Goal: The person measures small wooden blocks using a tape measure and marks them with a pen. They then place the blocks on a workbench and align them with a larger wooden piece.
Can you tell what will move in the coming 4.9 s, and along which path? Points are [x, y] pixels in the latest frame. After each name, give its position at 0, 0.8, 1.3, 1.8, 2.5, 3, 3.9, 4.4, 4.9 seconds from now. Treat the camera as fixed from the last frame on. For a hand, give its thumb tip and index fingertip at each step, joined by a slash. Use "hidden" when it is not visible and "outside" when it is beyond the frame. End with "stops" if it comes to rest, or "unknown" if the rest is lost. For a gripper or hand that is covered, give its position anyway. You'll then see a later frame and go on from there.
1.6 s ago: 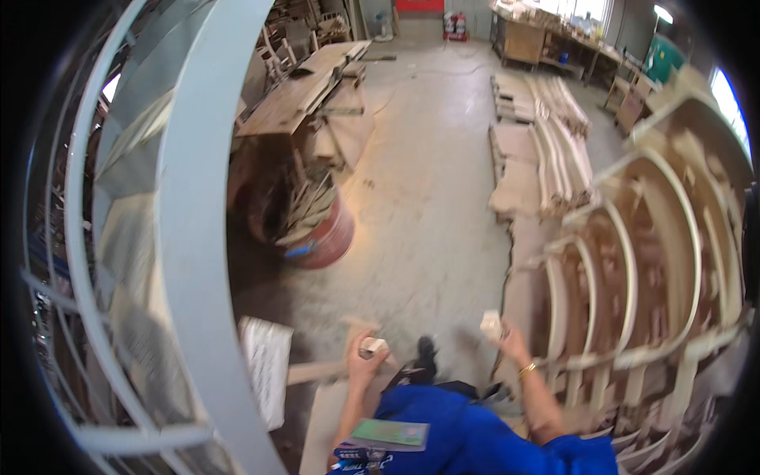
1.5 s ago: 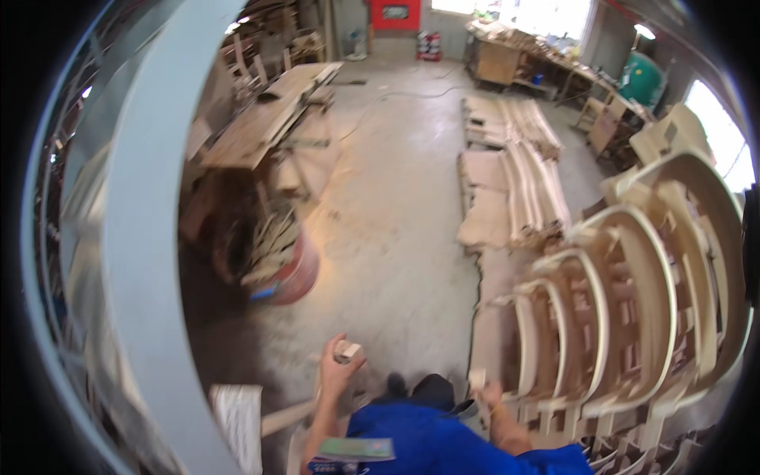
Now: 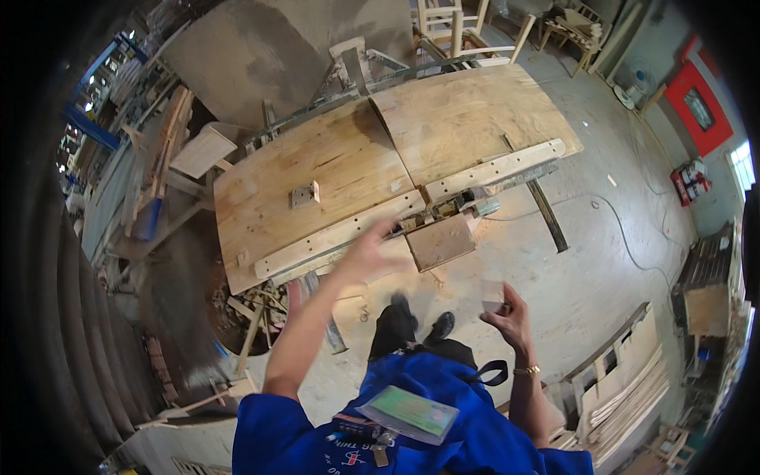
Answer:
small wooden block with drilled holes: [492, 296] [364, 182] [364, 171] [365, 168] [362, 176] [367, 170] [371, 176] [369, 178] [375, 180]
tape measure with yellow blade: hidden [453, 215] [444, 202] [426, 209] [355, 236] [372, 223] [369, 224] [371, 226] [385, 223]
left hand: [406, 263]/[397, 219] [379, 197]/[347, 178] [385, 187]/[368, 162] [418, 208]/[418, 204] [350, 221]/[357, 218] [378, 200]/[381, 209] [381, 202]/[379, 213] [382, 204]/[379, 214] [387, 203]/[386, 206]
right hand: [482, 316]/[491, 282] [447, 209]/[438, 194] [439, 195]/[437, 192] [424, 216]/[420, 204] [380, 186]/[359, 166] [388, 187]/[369, 166] [391, 199]/[385, 182] [391, 200]/[386, 186] [400, 192]/[397, 189]

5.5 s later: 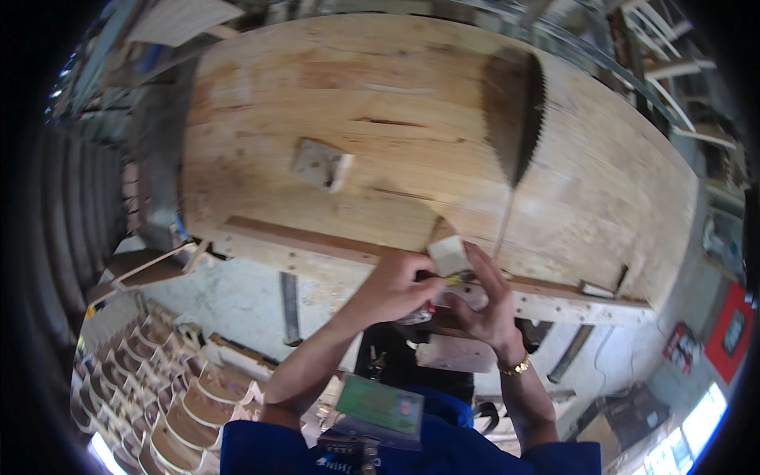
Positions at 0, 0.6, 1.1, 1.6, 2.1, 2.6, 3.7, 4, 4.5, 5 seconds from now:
tape measure with yellow blade: [417, 312] [392, 292] [400, 304] [405, 324] [390, 285] [389, 289] [422, 262] [405, 274] [400, 300] [401, 300]
blue and white pen: hidden hidden hidden hidden hidden hidden hidden hidden [501, 319] [523, 303]
left hand: [442, 284]/[438, 280] [423, 263]/[416, 270] [429, 276]/[420, 280] [435, 296]/[428, 297] [426, 257]/[416, 266] [423, 258]/[413, 268] [436, 245]/[434, 241] [430, 248]/[422, 253] [424, 263]/[416, 267] [426, 263]/[418, 267]
right hand: [451, 297]/[465, 248] [442, 288]/[459, 248] [443, 287]/[460, 248] [441, 289]/[458, 248] [440, 285]/[456, 251] [431, 292]/[458, 243] outside outside [593, 263]/[567, 209] [586, 244]/[519, 230]

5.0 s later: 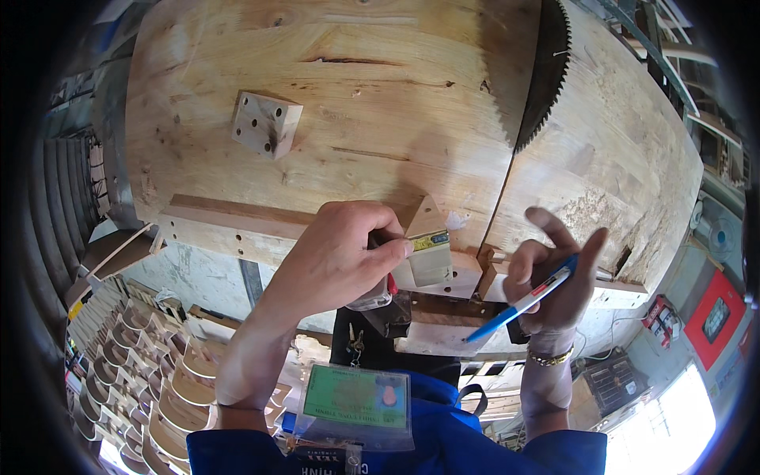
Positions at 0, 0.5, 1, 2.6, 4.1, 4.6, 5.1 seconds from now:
small wooden block with drilled holes: [429, 247] [429, 247] [429, 247] [429, 247] [429, 247] [430, 216] [417, 177]
tape measure with yellow blade: [373, 293] [364, 294] [364, 292] [383, 276] [492, 352] [474, 346] [427, 268]
blue and white pen: [526, 300] [529, 238] [526, 215] [501, 270] [508, 338] [504, 326] [441, 224]
left hand: [404, 246]/[393, 249] [398, 250]/[385, 255] [398, 249]/[385, 251] [410, 237]/[400, 238] [490, 279]/[491, 253] [408, 222]/[414, 154] [399, 228]/[382, 127]
right hand: [605, 232]/[528, 209] [470, 240]/[476, 217] [453, 235]/[456, 223] [464, 271]/[454, 275] [480, 365]/[483, 336] [480, 354]/[470, 307] [411, 278]/[440, 221]

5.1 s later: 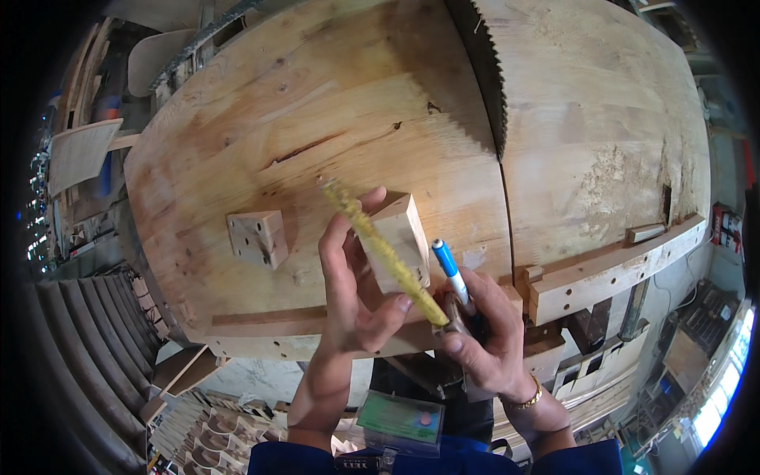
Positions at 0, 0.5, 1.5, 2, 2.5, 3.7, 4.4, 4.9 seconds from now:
tape measure with yellow blade: [452, 323] [442, 313] [445, 308] [448, 309] [449, 312] stops
blue and white pen: [451, 272] [433, 265] [452, 268] [453, 266] [451, 266] [516, 264] [519, 266] [515, 272]
left hand: [411, 293]/[350, 202] [410, 296]/[351, 202] [420, 270]/[381, 205] [416, 259]/[384, 206] [419, 254]/[384, 210] [428, 252]/[391, 211] [431, 249]/[393, 209] [434, 248]/[396, 210]
right hand: [439, 340]/[451, 268] [425, 322]/[437, 277] [442, 315]/[446, 282] [443, 315]/[447, 284] [444, 314]/[450, 282] [450, 250]/[467, 233] [447, 249]/[467, 229] [451, 242]/[468, 237]

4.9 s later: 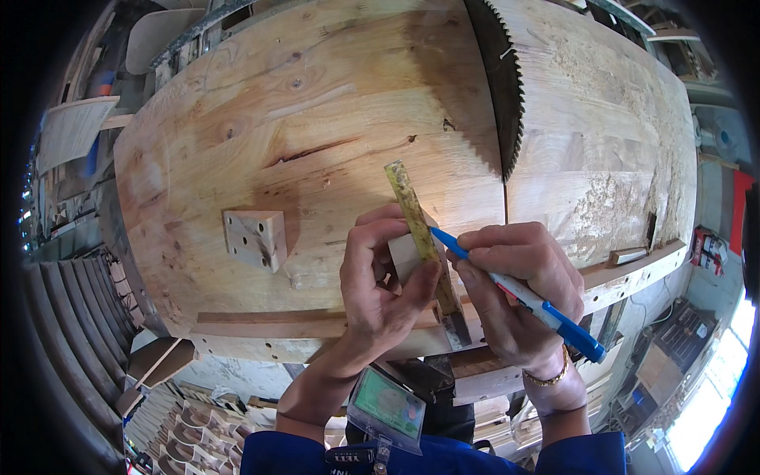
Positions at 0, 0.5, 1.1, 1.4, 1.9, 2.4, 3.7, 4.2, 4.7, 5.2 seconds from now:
small wooden block with drilled holes: [412, 251] [409, 251] [413, 250] [410, 250] [412, 250] [409, 250] [423, 253] [391, 241] [408, 231] [434, 218]
tape measure with yellow blade: [454, 325] [450, 324] [452, 325] [451, 325] [455, 328] [450, 328] [484, 290] [474, 295] [480, 322] [495, 309]
blue and white pen: [519, 292] [507, 292] [526, 333] [551, 335] [533, 321] [525, 342] [477, 358] [469, 369] [471, 384] [487, 355]
left hand: [438, 262]/[406, 224] [436, 263]/[406, 223] [433, 265]/[404, 224] [432, 264]/[401, 223] [438, 261]/[405, 224] [434, 264]/[404, 225] [470, 284]/[407, 203] [446, 259]/[368, 203] [456, 251]/[382, 195] [474, 252]/[411, 190]
right hand: [461, 261]/[481, 259] [466, 264]/[482, 264] [473, 307]/[492, 304] [488, 313]/[512, 300] [457, 268]/[484, 247] [471, 307]/[488, 304] [490, 294]/[502, 269] [493, 296]/[504, 263] [491, 326]/[508, 282] [519, 288]/[502, 268]

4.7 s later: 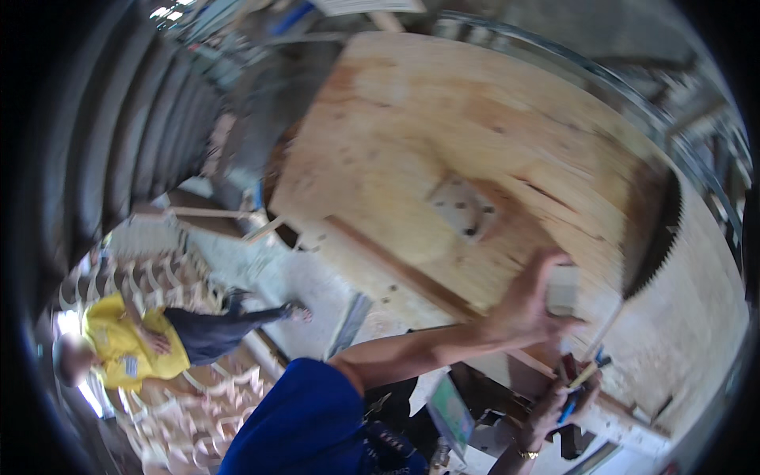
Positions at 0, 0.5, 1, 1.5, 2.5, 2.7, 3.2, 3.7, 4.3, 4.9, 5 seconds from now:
small wooden block with drilled holes: [562, 290] [576, 294] [560, 310] [540, 296] [415, 257] [374, 279] [433, 322] [609, 434] [609, 439] [599, 441] [583, 434]
tape measure with yellow blade: [572, 372] [560, 381] [587, 363] [585, 392] [550, 390] stops
blue and white pen: [581, 389] [576, 390] [588, 381] [585, 390] [590, 348] [582, 384] [518, 295] stops
left hand: [574, 324]/[568, 257] [580, 332]/[579, 267] [571, 345]/[573, 276] [539, 325]/[538, 260] [442, 269]/[405, 222] [396, 278]/[366, 250] [474, 348]/[436, 297] [598, 443]/[634, 411] [504, 250]/[523, 204] [585, 458]/[616, 413] [584, 449]/[607, 403]
right hand: [560, 387]/[577, 370] [580, 379]/[575, 361] [546, 375]/[569, 361] [514, 364]/[544, 344] [550, 311]/[570, 293] [550, 347]/[566, 327] [493, 364]/[529, 294] [586, 424]/[600, 402] [598, 436]/[618, 425] [575, 456]/[619, 447] [570, 447]/[611, 439]

